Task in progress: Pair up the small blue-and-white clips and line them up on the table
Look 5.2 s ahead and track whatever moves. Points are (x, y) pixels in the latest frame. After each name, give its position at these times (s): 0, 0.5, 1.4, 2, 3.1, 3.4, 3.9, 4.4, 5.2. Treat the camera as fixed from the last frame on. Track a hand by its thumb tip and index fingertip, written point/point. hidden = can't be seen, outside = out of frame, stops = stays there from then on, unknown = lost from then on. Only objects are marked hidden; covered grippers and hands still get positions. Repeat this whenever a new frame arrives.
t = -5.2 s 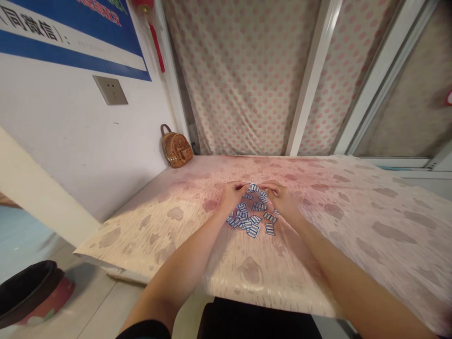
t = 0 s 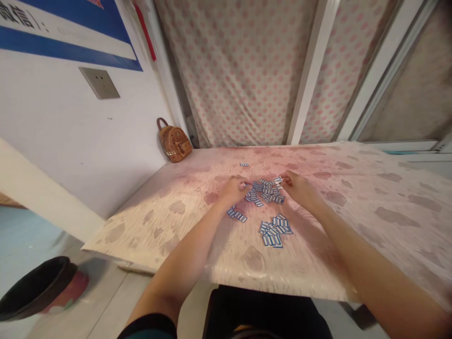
small stack of blue-and-white clips: (278, 180) (281, 160) (279, 170) (267, 179) (260, 184) (259, 181) (261, 181) (260, 181) (270, 173)
left hand: (249, 187)/(252, 185) (253, 195)/(252, 195) (263, 195)/(263, 194) (251, 182)/(254, 184) (255, 183)/(254, 180) (257, 181)/(255, 175) (259, 181)/(257, 183) (260, 181)/(258, 184) (257, 206)/(258, 202)
right hand: (283, 184)/(279, 182) (283, 162)/(284, 165) (284, 171)/(280, 172) (273, 178)/(272, 180) (266, 178)/(263, 182) (261, 182)/(264, 186) (265, 173)/(267, 182) (262, 180)/(265, 186) (271, 173)/(275, 180)

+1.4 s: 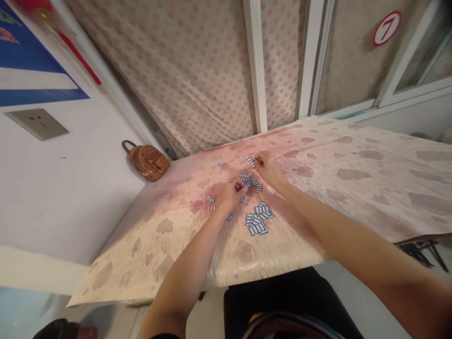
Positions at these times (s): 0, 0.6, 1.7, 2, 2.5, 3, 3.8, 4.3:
small stack of blue-and-white clips: (251, 161) (243, 173) (238, 179) (235, 177) (237, 177) (235, 177) (243, 167) (240, 167)
left hand: (244, 189)/(244, 188) (229, 180)/(233, 181) (233, 180)/(231, 177) (233, 178)/(231, 173) (234, 177)/(235, 180) (235, 177)/(236, 180) (240, 201)/(240, 197) (229, 180)/(228, 181)
right hand: (256, 162)/(253, 163) (248, 171)/(248, 172) (241, 172)/(240, 176) (236, 178)/(241, 181) (237, 169)/(243, 176) (236, 177)/(241, 180) (244, 167)/(249, 172) (242, 170)/(247, 171)

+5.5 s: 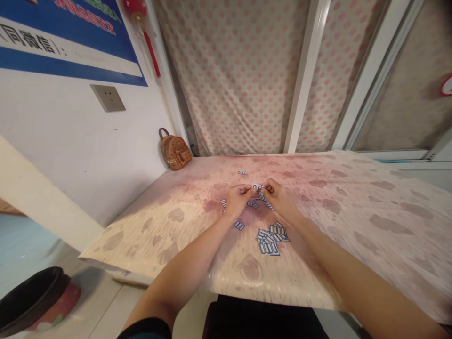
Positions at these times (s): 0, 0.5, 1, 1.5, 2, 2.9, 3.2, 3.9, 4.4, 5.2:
left hand: (259, 189)/(256, 190) (259, 188)/(257, 191) (259, 189)/(258, 192) (246, 184)/(247, 186) (246, 184)/(245, 185) (254, 190)/(255, 192) (256, 191)/(256, 193) (257, 192)/(258, 195) (257, 191)/(258, 192) (258, 191)/(258, 191)
right hand: (262, 190)/(263, 192) (264, 180)/(265, 188) (261, 185)/(263, 192) (276, 193)/(275, 194) unknown

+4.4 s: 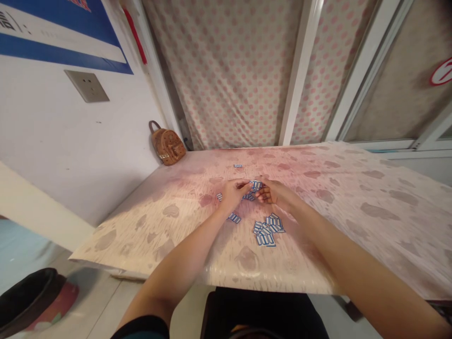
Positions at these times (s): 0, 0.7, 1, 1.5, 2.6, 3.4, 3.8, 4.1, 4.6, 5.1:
small stack of blue-and-white clips: (256, 186) (256, 185) (255, 183) (255, 183) (254, 183) (227, 168) (226, 168) (230, 173) (232, 174) (235, 176)
left hand: (253, 184)/(253, 185) (254, 184)/(254, 184) (253, 182)/(252, 183) (253, 182)/(253, 183) (253, 182)/(252, 184) (226, 168)/(225, 170) (223, 169)/(223, 170) (226, 173)/(227, 174) (228, 174)/(229, 175) (230, 177)/(232, 177)
right hand: (259, 179)/(257, 188) (259, 181)/(257, 185) (262, 178)/(258, 183) (260, 179)/(258, 182) (257, 183)/(260, 188) (262, 186)/(253, 182) (252, 197)/(242, 199) (251, 197)/(241, 198) (248, 202)/(244, 198) (247, 204)/(244, 197)

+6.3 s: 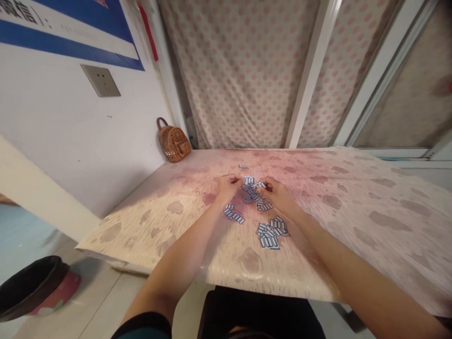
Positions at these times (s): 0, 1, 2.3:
small stack of blue-and-white clips: (249, 181) (259, 181) (259, 185)
left hand: (244, 180)/(245, 182) (254, 182)/(255, 183) (258, 184)/(257, 185)

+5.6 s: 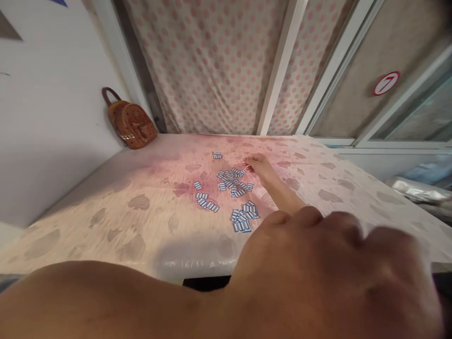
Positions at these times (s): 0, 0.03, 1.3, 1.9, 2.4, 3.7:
blue-and-white clip: hidden hidden hidden hidden (221, 175) (220, 164)
left hand: (398, 313)/(440, 307) (351, 275)/(376, 272) (215, 176)/(217, 175) (220, 178)/(224, 176) (225, 176)/(225, 175) (217, 163)/(217, 164)
right hand: (245, 160)/(244, 164) (245, 162)/(244, 165) (250, 173)/(242, 173) (239, 178)/(238, 175) (244, 172)/(239, 171) (248, 174)/(247, 176)

